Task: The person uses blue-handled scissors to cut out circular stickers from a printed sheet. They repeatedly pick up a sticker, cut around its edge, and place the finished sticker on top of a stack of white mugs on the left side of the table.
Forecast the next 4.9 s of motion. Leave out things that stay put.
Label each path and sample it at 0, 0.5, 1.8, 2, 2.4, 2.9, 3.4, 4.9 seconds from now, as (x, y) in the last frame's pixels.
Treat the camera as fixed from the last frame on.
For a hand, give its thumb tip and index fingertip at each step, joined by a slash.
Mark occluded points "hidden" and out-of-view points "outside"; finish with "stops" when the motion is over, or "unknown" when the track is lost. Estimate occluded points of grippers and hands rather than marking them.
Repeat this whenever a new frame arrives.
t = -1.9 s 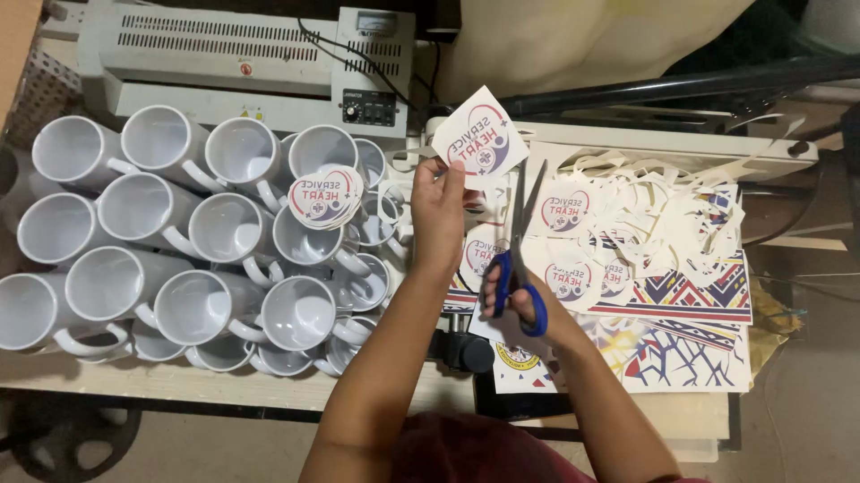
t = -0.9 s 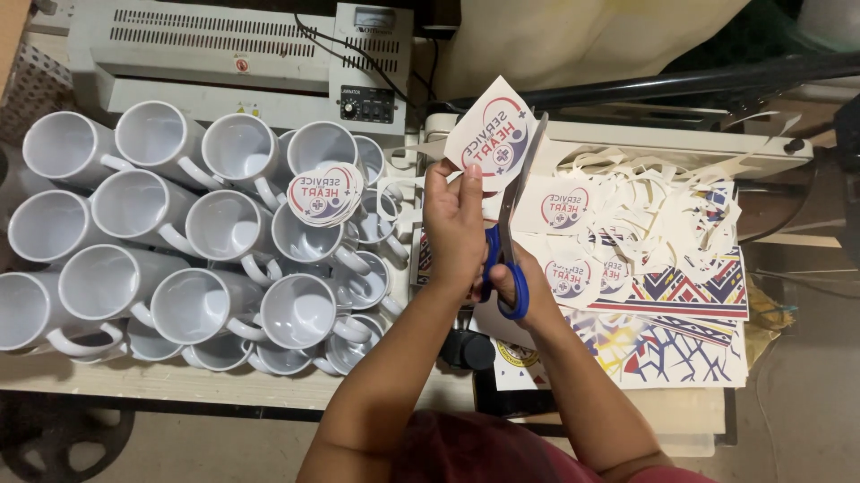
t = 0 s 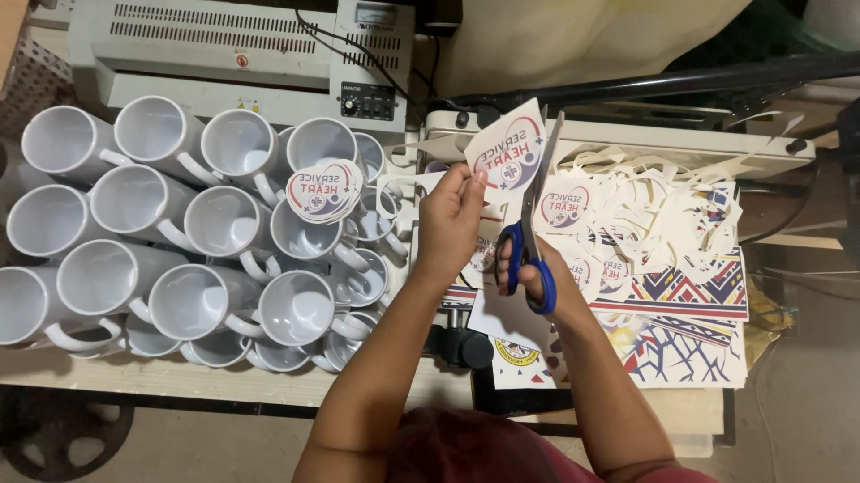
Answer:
blue-handled scissors: (525, 227) (525, 226) (549, 234) (546, 240) (545, 243) (539, 248) (531, 253) (529, 239)
Service Heart paper sticker: (509, 156) (503, 158) (502, 185) (489, 188) (491, 196) (479, 199) (480, 192) (499, 202)
left hand: (484, 174)/(496, 178) (475, 172)/(487, 167) (479, 174)/(487, 169) (471, 167)/(474, 160) (478, 173)/(481, 166) (481, 171)/(475, 150) (486, 202)/(488, 190) (499, 212)/(503, 198)
right hand: (529, 274)/(505, 252) (506, 268)/(508, 264) (543, 286)/(537, 264) (542, 295)/(540, 269) (559, 300)/(540, 276) (549, 311)/(552, 288) (557, 309)/(531, 288) (533, 293)/(516, 273)

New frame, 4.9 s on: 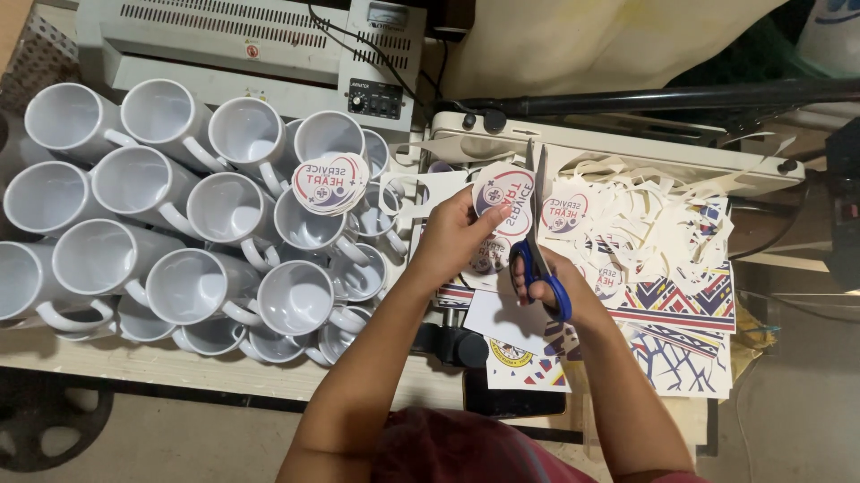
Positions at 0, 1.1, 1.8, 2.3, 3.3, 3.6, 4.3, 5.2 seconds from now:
blue-handled scissors: (533, 239) (538, 249) (538, 245) (535, 245) (538, 235) (540, 242) (540, 241) (363, 122)
Service Heart paper sticker: (507, 200) (491, 195) (490, 200) (495, 206) (501, 193) (494, 188) (501, 195) (326, 172)
left hand: (506, 210)/(510, 197) (481, 185)/(479, 187) (485, 183)/(478, 191) (489, 190)/(483, 192) (502, 203)/(506, 197) (490, 195)/(495, 198) (496, 202)/(492, 203) (310, 162)/(316, 137)
right hand: (536, 292)/(518, 272) (538, 300)/(532, 277) (539, 298)/(535, 277) (547, 300)/(529, 277) (546, 293)/(531, 272) (536, 292)/(533, 272) (539, 289)/(533, 276) (331, 157)/(362, 152)

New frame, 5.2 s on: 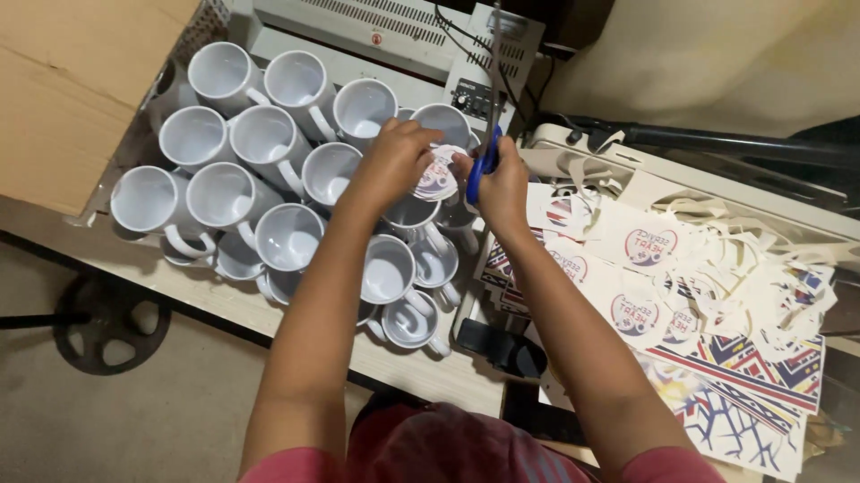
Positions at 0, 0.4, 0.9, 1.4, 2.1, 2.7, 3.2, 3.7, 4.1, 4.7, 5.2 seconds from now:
blue-handled scissors: (490, 131) (496, 145) (708, 224) (738, 238) (643, 275) (581, 274) (601, 259) (608, 266) (616, 261) (630, 261) (624, 268)
Service Heart paper sticker: (648, 246) (648, 246) (648, 246) (665, 246) (578, 152) (588, 151) (607, 170) (621, 184) (622, 184) (628, 194) (616, 197)
left hand: (431, 158)/(442, 136) (452, 207)/(455, 148) (582, 262)/(585, 212) (645, 250)/(659, 202) (559, 180)/(560, 189) (573, 185)/(572, 195) (590, 200)/(578, 217) (602, 212)/(591, 233) (596, 207)/(589, 217) (601, 216)/(587, 227) (578, 200)/(582, 190)
right hand: (453, 157)/(480, 158) (464, 158)/(489, 159) (669, 233)/(682, 234) (693, 254)/(709, 255) (626, 321)/(613, 283) (576, 315)/(554, 305) (603, 311)/(564, 286) (616, 299)/(574, 277) (606, 296)/(588, 283) (619, 302)/(604, 289) (607, 306)/(604, 300)

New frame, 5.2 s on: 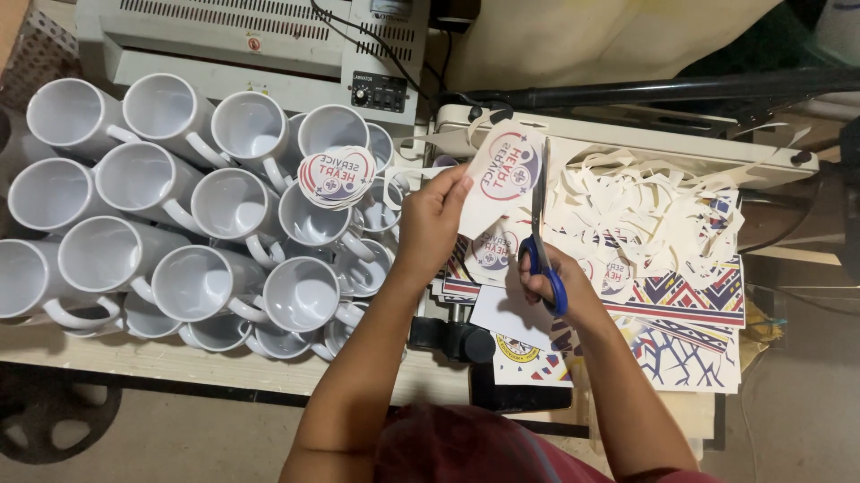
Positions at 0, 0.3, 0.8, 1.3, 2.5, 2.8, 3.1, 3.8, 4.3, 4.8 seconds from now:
blue-handled scissors: (536, 236) (543, 233) (550, 245) (559, 247) (547, 231) (547, 235) (550, 231) (545, 241) (548, 247) (538, 246)
Service Heart paper sticker: (511, 168) (514, 182) (507, 195) (506, 210) (515, 173) (513, 172) (516, 176) (508, 180) (501, 188) (511, 197)
left hand: (470, 180)/(475, 168) (476, 189)/(480, 174) (464, 194)/(470, 178) (466, 199)/(475, 189) (505, 190)/(511, 207) (494, 185)/(493, 205) (498, 187)/(501, 205) (489, 178)/(470, 199) (489, 179)/(481, 181) (501, 187)/(493, 190)
right hand: (525, 279)/(526, 270) (548, 284)/(528, 266) (548, 295)/(545, 280) (572, 302)/(557, 281) (548, 281)/(532, 264) (540, 287)/(536, 271) (556, 285)/(537, 264) (561, 299)/(540, 276) (556, 308)/(546, 276) (559, 304)/(529, 282)

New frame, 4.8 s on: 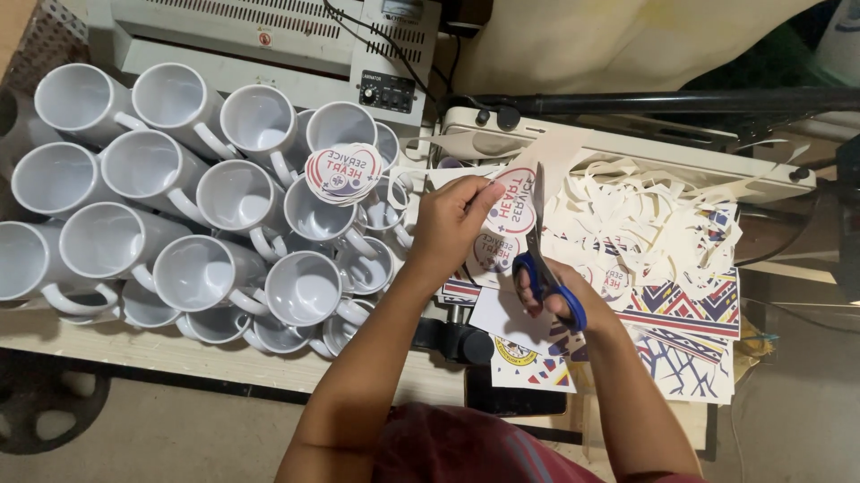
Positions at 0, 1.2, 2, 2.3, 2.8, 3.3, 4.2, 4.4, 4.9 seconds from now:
blue-handled scissors: (535, 250) (536, 243) (553, 246) (557, 246) (542, 241) (543, 244) (558, 210) (482, 200) (352, 121)
Service Heart paper sticker: (511, 200) (517, 206) (505, 220) (502, 203) (501, 197) (497, 189) (500, 231) (464, 237) (336, 161)
left hand: (501, 190)/(493, 192) (506, 194)/(502, 200) (504, 194)/(499, 197) (491, 173)/(495, 177) (509, 204)/(509, 204) (504, 202)/(508, 199) (487, 227)/(491, 209) (445, 231)/(455, 219) (314, 142)/(322, 132)
right hand: (555, 307)/(524, 286) (541, 293)/(521, 271) (564, 304)/(547, 275) (556, 306)/(551, 277) (554, 298)/(527, 273) (546, 296)/(537, 279) (532, 262)/(530, 221) (466, 239)/(480, 223) (348, 152)/(359, 137)

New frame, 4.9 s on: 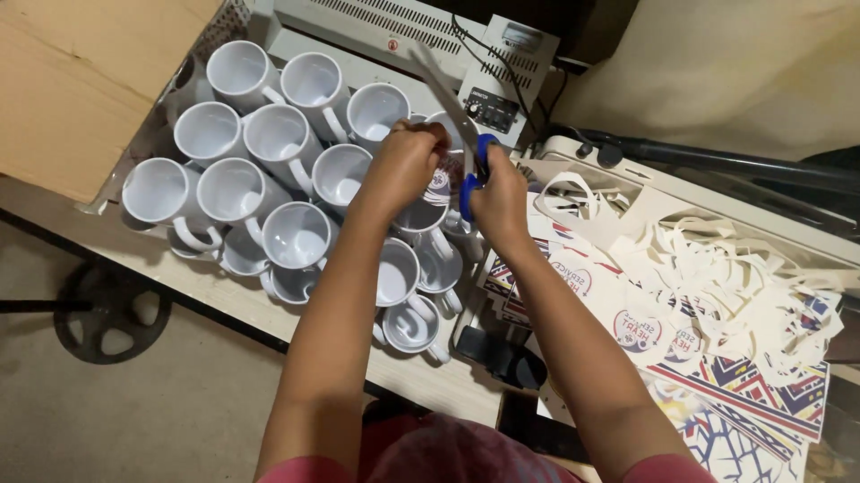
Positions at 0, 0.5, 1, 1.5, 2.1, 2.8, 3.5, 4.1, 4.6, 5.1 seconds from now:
blue-handled scissors: (474, 142) (515, 146) (685, 270) (675, 278) (673, 242) (715, 255) (645, 251) (648, 251) (653, 243) (780, 232)
Service Heart paper sticker: (443, 174) (472, 177) (450, 171) stops
Service Heart paper sticker: (571, 278) (571, 278) (571, 278) (575, 281) (583, 242) (592, 245) (597, 255) (600, 252) (602, 247) (581, 245)
white paper sticker piece: hidden hidden hidden hidden hidden hidden hidden hidden (623, 244) (710, 225)
left hand: (436, 154)/(445, 147) (486, 164)/(486, 150) (583, 298)/(597, 244) (584, 282)/(582, 241) (592, 239)/(587, 206) (594, 228)/(593, 219) (607, 242)/(608, 236) (609, 252)/(601, 249) (606, 250)/(604, 247) (571, 244)/(554, 239)
right hand: (463, 168)/(477, 157) (498, 178)/(531, 157) (645, 288)/(689, 280) (633, 305)/(686, 284) (644, 254)/(683, 248) (671, 256)/(702, 259) (598, 272)/(621, 256) (601, 272)/(623, 253) (603, 268)/(625, 253) (716, 237)/(740, 239)

